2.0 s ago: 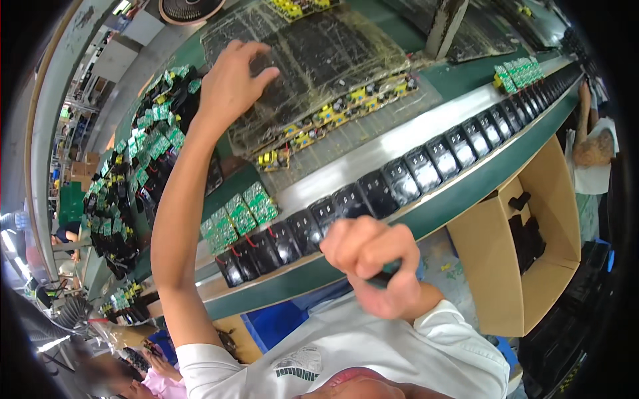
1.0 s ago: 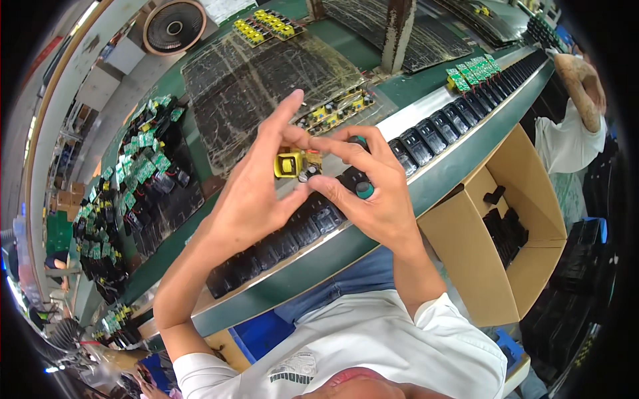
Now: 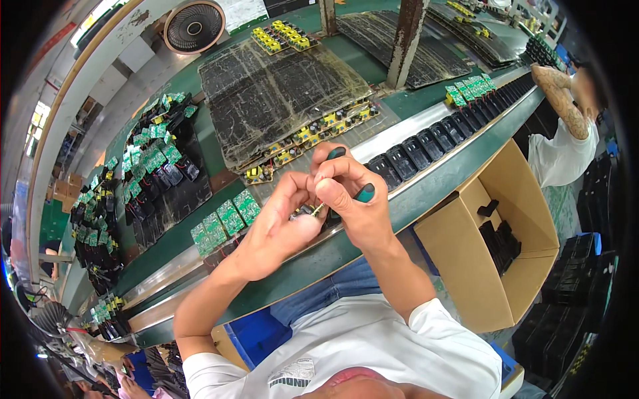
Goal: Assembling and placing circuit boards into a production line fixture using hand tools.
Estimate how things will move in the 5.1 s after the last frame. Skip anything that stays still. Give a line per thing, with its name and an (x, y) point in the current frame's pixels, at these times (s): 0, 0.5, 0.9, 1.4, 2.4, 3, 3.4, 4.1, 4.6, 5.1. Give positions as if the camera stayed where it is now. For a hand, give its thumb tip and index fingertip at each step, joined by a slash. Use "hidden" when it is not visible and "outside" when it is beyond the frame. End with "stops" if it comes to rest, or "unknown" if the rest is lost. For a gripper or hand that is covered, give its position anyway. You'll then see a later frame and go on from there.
green-handled pliers: (349, 180) (357, 193) (323, 215) (314, 240) (291, 229) (320, 248) (312, 242) (304, 221) (308, 229) (324, 226)
green circuit board with yellow transformer: (308, 210) (281, 222) (261, 243) (260, 240) hidden hidden (265, 220) hidden hidden (270, 191)
left hand: (322, 225)/(327, 195) (311, 213)/(305, 208) (268, 239)/(271, 229) (273, 239)/(277, 224) (275, 239)/(277, 229) (274, 236)/(273, 233) (279, 228)/(280, 224) (281, 225)/(277, 227) (281, 220)/(276, 221) (293, 165)/(280, 155)
right hand: (315, 192)/(319, 184) (318, 204)/(321, 189) (344, 183)/(321, 198) (331, 231)/(317, 236) (292, 214)/(289, 218) (329, 241)/(317, 240) (333, 241)/(320, 238) (317, 206)/(309, 208) (315, 208)/(308, 213) (324, 225)/(309, 230)

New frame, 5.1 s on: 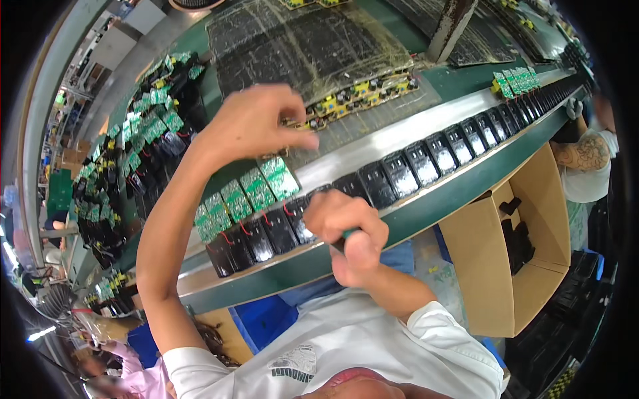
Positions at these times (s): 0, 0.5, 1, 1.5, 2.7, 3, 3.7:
green-handled pliers: (344, 237) (446, 231) (430, 155) (421, 176) (373, 219) (370, 237) (351, 227)
green circuit board with yellow transformer: hidden outside (338, 97) (336, 193) (285, 214) (291, 213) (293, 214)
left hand: (307, 142)/(292, 129) (293, 3)/outside (347, 115)/(346, 30) (349, 214)/(372, 128) (295, 216)/(304, 206) (301, 219)/(308, 202) (303, 215)/(307, 203)
right hand: (346, 242)/(324, 237) (433, 246)/(425, 224) (388, 144)/(418, 78) (357, 197)/(364, 174) (407, 198)/(371, 205) (393, 231)/(364, 229) (366, 211)/(350, 216)

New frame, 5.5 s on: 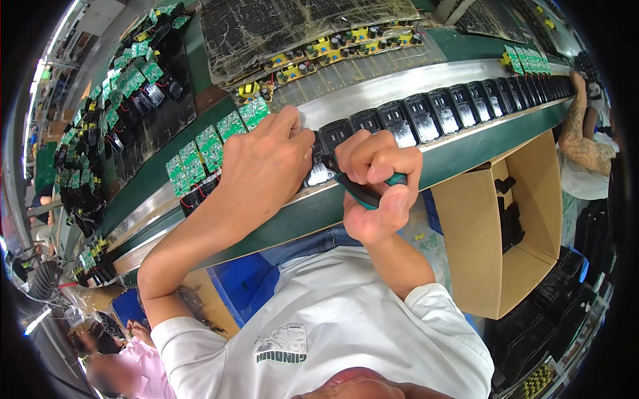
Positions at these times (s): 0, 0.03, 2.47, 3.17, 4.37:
green-handled pliers: (361, 190) (361, 189) hidden hidden (479, 222)
green circuit board with yellow transformer: (257, 114) (257, 114) (240, 128) hidden hidden
row of black plastic casings: (396, 125) (396, 125) (419, 127) (414, 119) (469, 117)
left hand: (303, 147)/(295, 149) (303, 146)/(296, 148) (319, 153)/(327, 113) (225, 188)/(234, 151) outside
right hand: (396, 191)/(371, 174) (397, 190)/(370, 174) (545, 87)/(546, 75) (520, 89)/(525, 83) (500, 206)/(487, 201)

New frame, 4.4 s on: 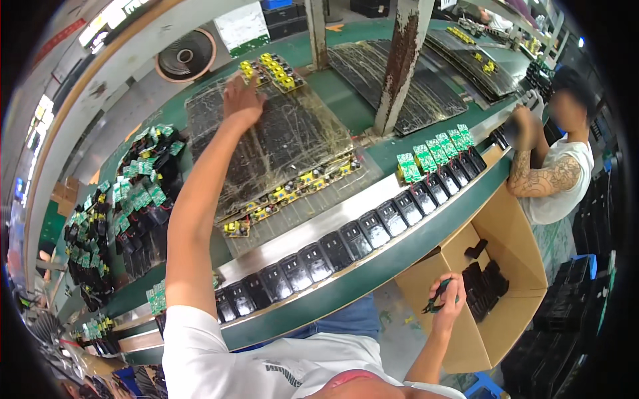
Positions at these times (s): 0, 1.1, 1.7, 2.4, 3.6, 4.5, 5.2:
green-handled pliers: (437, 296) (343, 273) (261, 323) (249, 314) (245, 325) (255, 331) (256, 329)
green circuit board with yellow transformer: (248, 74) (285, 298) (242, 302) (214, 302) (218, 300) (221, 307) (227, 300)
left hand: (259, 95)/(251, 74) (300, 300)/(300, 242) (248, 302)/(243, 306) (228, 299)/(231, 291) (230, 299)/(230, 289) (228, 298)/(228, 293) (231, 289)/(231, 289)
right hand: (454, 277)/(442, 277) (301, 270)/(300, 258) (253, 306)/(243, 306) (259, 300)/(247, 297) (248, 318)/(245, 313) (261, 335)/(259, 322) (262, 337)/(261, 322)

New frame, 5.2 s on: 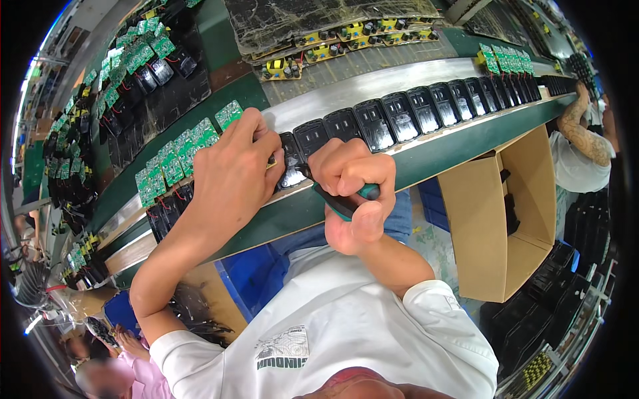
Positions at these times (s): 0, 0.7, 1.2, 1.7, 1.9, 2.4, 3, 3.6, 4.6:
green-handled pliers: (341, 199) (334, 173) (329, 155) (457, 183) (496, 173) (493, 119) (432, 129) (376, 148) (353, 153)
green circuit board with yellow transformer: (272, 161) (271, 129) (271, 108) (266, 104) stops
green circuit board with yellow transformer: hidden hidden hidden hidden outside (514, 18) (521, 182) (283, 150) (288, 145)
left hand: (269, 152)/(270, 151) (272, 153)/(271, 148) (273, 119)/(272, 97) outside outside (411, 33)/outside (365, 168)/(384, 137) (283, 158)/(292, 147) (292, 155)/(294, 144)
right hand: (365, 210)/(339, 191) (308, 133)/(297, 131) (316, 159)/(301, 161) (454, 193)/(421, 173) (493, 181)/(472, 163) (460, 103)/(485, 65) (406, 132)/(380, 127) (420, 111)/(379, 120) (364, 131)/(354, 143)

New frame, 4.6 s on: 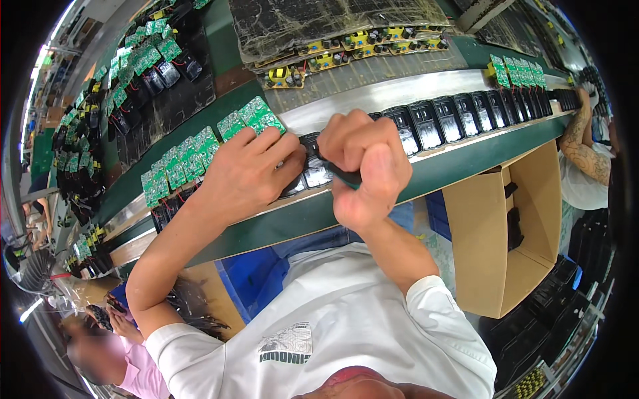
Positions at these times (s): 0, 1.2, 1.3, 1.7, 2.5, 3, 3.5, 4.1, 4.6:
green-handled pliers: (344, 174) (366, 201) (366, 201) (367, 205) (339, 167) (358, 176) (496, 192) (517, 154) (478, 145)
green circuit board with yellow transformer: (280, 165) hidden hidden (296, 161) (299, 126) (301, 105) stops
green circuit board with yellow transformer: hidden hidden hidden hidden hidden hidden outside outside (416, 134)
left hand: (291, 165)/(293, 155) (292, 158)/(293, 154) (295, 158)/(296, 154) (298, 152)/(297, 152) (299, 154)/(294, 153) (299, 107)/(300, 89) outside outside (398, 162)/(431, 69)
right hand: (357, 152)/(346, 164) (388, 203)/(367, 188) (387, 204)/(367, 189) (389, 212)/(370, 189) (347, 147)/(337, 144) (354, 173)/(345, 166) (511, 207)/(479, 182) (476, 137)/(513, 100) (426, 140)/(435, 121)

